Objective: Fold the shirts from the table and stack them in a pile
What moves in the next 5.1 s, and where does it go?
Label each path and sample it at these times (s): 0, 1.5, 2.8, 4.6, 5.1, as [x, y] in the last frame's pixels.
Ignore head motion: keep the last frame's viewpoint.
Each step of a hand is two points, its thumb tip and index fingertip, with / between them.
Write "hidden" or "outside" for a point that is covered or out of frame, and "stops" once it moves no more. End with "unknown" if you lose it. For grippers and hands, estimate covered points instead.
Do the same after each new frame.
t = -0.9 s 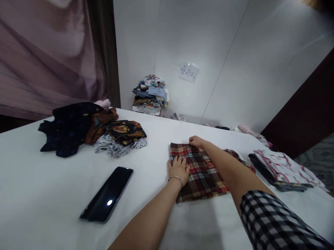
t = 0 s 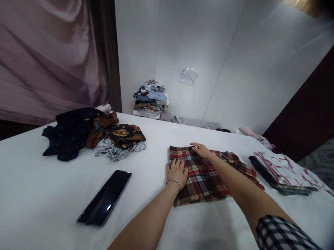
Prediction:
red and brown plaid shirt: [208, 175] [208, 174] [209, 175] [218, 179] [216, 179]
left hand: [187, 168]/[185, 162] [187, 168]/[184, 162] [187, 168]/[185, 161] [198, 171]/[191, 161] [202, 178]/[196, 165]
right hand: [194, 148]/[191, 145] [196, 145]/[197, 144] [194, 145]/[194, 142] [231, 170]/[221, 175] [224, 186]/[219, 170]

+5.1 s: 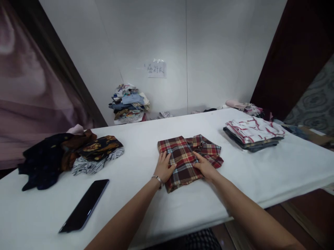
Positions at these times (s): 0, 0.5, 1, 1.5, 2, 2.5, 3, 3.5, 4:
red and brown plaid shirt: [188, 160] [186, 159] [187, 162] [186, 161] [174, 118] [168, 168] [172, 165] [171, 168] [172, 169]
left hand: [175, 163]/[171, 153] [176, 163]/[171, 154] [179, 144]/[176, 137] [186, 141]/[183, 140] [151, 121]/[144, 119] [147, 176]/[146, 169] [154, 163]/[153, 150] [149, 169]/[148, 160] [169, 172]/[166, 159]
right hand: [192, 164]/[191, 151] [194, 165]/[191, 154] [211, 179]/[209, 178] [194, 166]/[194, 168] [202, 130]/[202, 127] [198, 174]/[192, 164] [191, 155]/[190, 148] [192, 162]/[190, 154] [173, 168]/[172, 157]

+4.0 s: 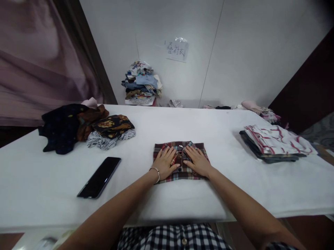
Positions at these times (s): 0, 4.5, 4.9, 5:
right hand: [183, 161]/[183, 149] [172, 172]/[168, 169] [171, 172]/[167, 170] [171, 168]/[169, 165]

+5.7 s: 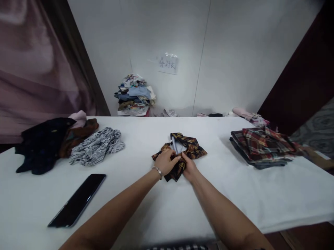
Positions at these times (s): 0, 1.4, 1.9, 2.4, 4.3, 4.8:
black shirt with gold flowers: [180, 154] [167, 174] [162, 173] [147, 151] [165, 140] [168, 151]
left hand: [179, 158]/[177, 156] [132, 175]/[133, 178] [137, 157]/[141, 156] [106, 111]/[119, 113] [139, 147]/[144, 141] [136, 150]/[126, 142]
right hand: [181, 153]/[177, 154] [200, 162]/[200, 161] [180, 173]/[181, 166] [203, 169]/[206, 171] [171, 114]/[171, 110] unknown

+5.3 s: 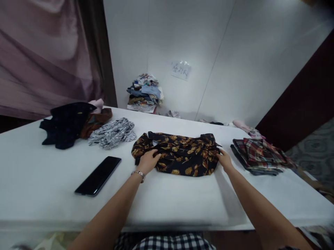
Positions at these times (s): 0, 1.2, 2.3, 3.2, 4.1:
black shirt with gold flowers: [178, 154] [180, 148] [177, 156] [187, 151] [183, 145]
left hand: [160, 155]/[158, 151] [161, 141]/[162, 141] [174, 182]/[175, 184] [168, 167]/[170, 166] [153, 133]/[154, 135]
right hand: [215, 151]/[213, 148] [210, 166]/[206, 161] [194, 179]/[194, 162] [284, 165]/[282, 161] [228, 132]/[225, 138]

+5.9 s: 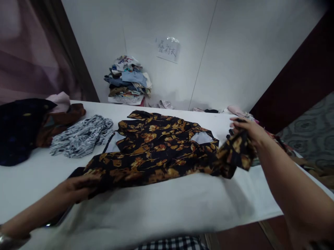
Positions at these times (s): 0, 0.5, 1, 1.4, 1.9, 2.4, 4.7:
black shirt with gold flowers: [159, 149] [153, 143] [153, 142] [158, 143] [159, 141] [160, 141] [163, 144]
left hand: [90, 191]/[100, 184] [108, 151]/[110, 156] unknown
right hand: [232, 122]/[230, 118] [204, 122]/[203, 123] [211, 135]/[210, 138] [211, 139]/[211, 141] [197, 147]/[194, 149] [197, 146]/[195, 143] unknown

